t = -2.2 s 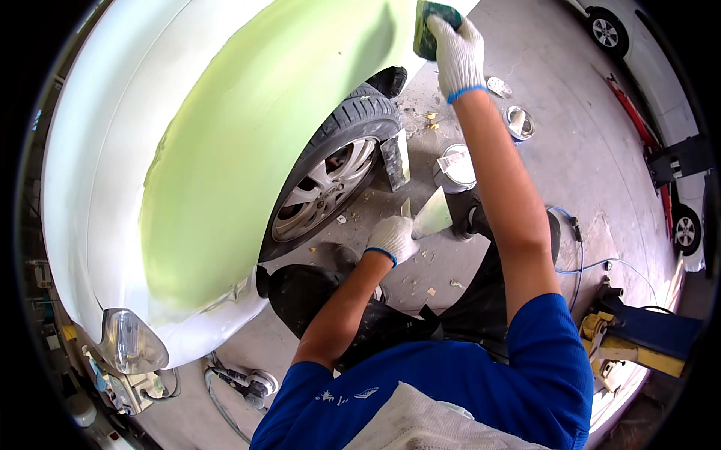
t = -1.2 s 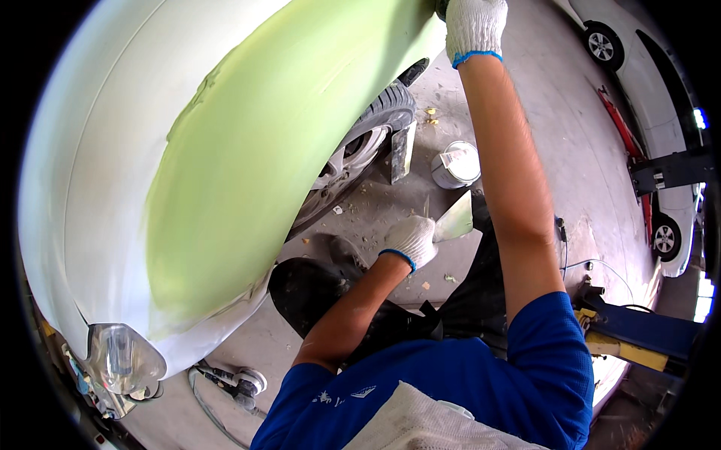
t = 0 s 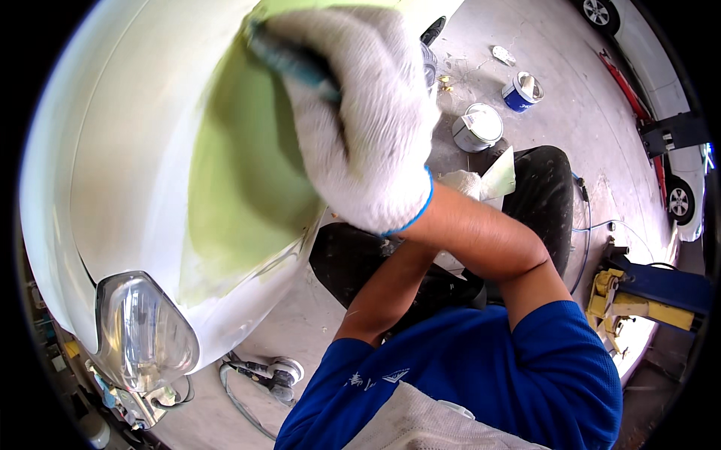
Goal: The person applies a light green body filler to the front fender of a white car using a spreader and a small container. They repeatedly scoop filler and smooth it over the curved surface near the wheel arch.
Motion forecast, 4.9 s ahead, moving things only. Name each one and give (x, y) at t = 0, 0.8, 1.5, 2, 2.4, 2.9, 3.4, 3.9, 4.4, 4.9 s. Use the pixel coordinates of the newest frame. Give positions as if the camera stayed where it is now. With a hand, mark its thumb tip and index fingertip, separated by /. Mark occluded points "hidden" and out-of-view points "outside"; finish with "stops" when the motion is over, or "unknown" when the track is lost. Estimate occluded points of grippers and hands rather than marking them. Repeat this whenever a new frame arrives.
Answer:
dark green filler spreader: (291, 60) (427, 88) outside (392, 61) (472, 5) outside outside outside (486, 7) outside
filler-coated triangular putty knives: (497, 178) (483, 164) (476, 166) (485, 157) (477, 166) (473, 166) (475, 167) (471, 171) (474, 178) (470, 180)
left hand: (475, 205)/(473, 197) (457, 191)/(449, 181) (459, 192)/(452, 184) (461, 183)/(457, 176) (457, 191)/(450, 184) (458, 193)/(449, 186) (456, 191)/(452, 185) (452, 195)/(447, 191) (454, 199)/(451, 199) (454, 201)/(450, 198)
right hand: (301, 91)/(274, 31) (418, 101)/(403, 66) outside (390, 79)/(371, 45) (463, 13)/outside outside outside outside outside outside

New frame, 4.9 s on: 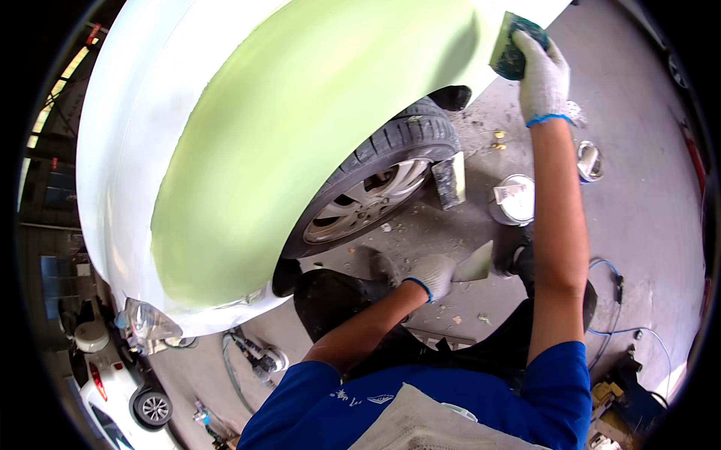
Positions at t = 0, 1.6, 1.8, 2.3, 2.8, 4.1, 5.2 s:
dark green filler spreader: (517, 46) (505, 20) (502, 12) (496, 5) (464, 3) (221, 182) (198, 310)
filler-coated triangular putty knives: (473, 264) (466, 203) (467, 207) (470, 218) (473, 229) (521, 243) (489, 244)
left hand: (447, 281)/(445, 275) (463, 239)/(448, 235) (462, 246)/(450, 239) (457, 256)/(447, 248) (456, 262)/(444, 256) (480, 263)/(482, 245) (461, 272)/(456, 262)
right hand: (520, 34)/(520, 26) (497, 1)/outside outside outside outside (230, 190)/(206, 167) (212, 320)/(188, 295)

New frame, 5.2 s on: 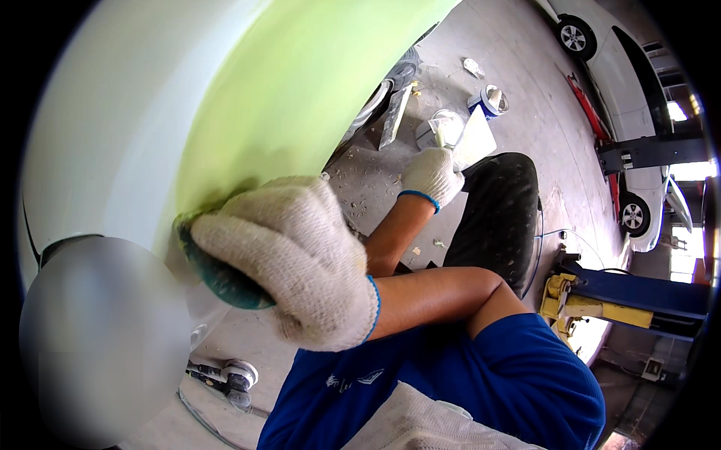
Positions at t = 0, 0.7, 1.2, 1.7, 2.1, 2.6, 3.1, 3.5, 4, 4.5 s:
dark green filler spreader: (220, 265) (567, 110) (520, 56) outside outside (432, 19) (289, 233) (535, 98) (522, 116) (505, 126)
filler-coated triangular putty knives: (472, 142) (448, 126) (444, 112) (436, 121) (437, 123) (442, 121) (447, 118) (451, 115) (455, 124) (438, 139)
left hand: (453, 172)/(441, 168) (461, 163)/(450, 154) (459, 147)/(443, 142) (443, 152)/(429, 148) (441, 155)/(427, 150) (448, 150)/(434, 146) (443, 152)/(431, 149) (463, 153)/(451, 147) (466, 157)/(453, 152) (451, 173)/(439, 167)
right hand: (244, 283)/(200, 225) (559, 117)/(560, 94) (522, 50)/(514, 42) outside outside (427, 28)/(422, 4) (327, 224)/(288, 199) (532, 105)/(531, 84) (521, 123)/(513, 106) (505, 132)/(498, 117)

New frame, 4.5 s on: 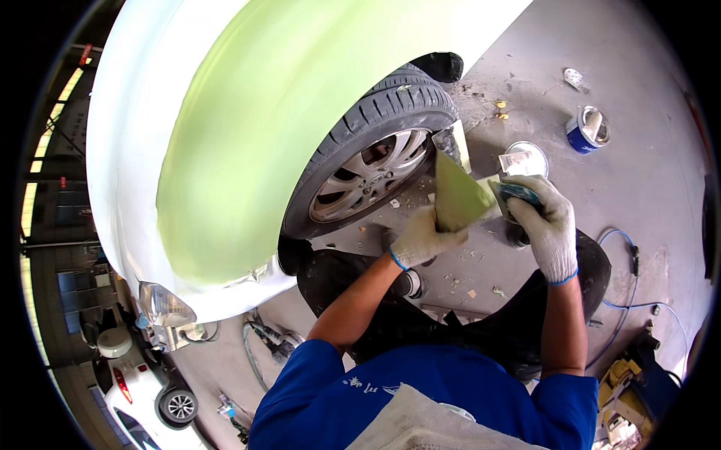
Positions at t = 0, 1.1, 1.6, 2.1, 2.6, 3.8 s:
dark green filler spreader: (515, 198) (568, 217) (554, 216) (562, 199) (542, 199) outside
filler-coated triangular putty knives: (460, 197) (504, 228) (496, 196) (509, 208) (490, 186) (507, 192)
left hand: (463, 240)/(459, 228) (496, 254)/(494, 243) (497, 242)/(492, 232) (501, 245)/(493, 233) (496, 229)/(492, 214) (497, 238)/(491, 225)
right hand: (514, 207)/(506, 184) (560, 227)/(558, 206) (557, 216)/(552, 202) (556, 201)/(549, 188) (549, 184)/(541, 173) outside

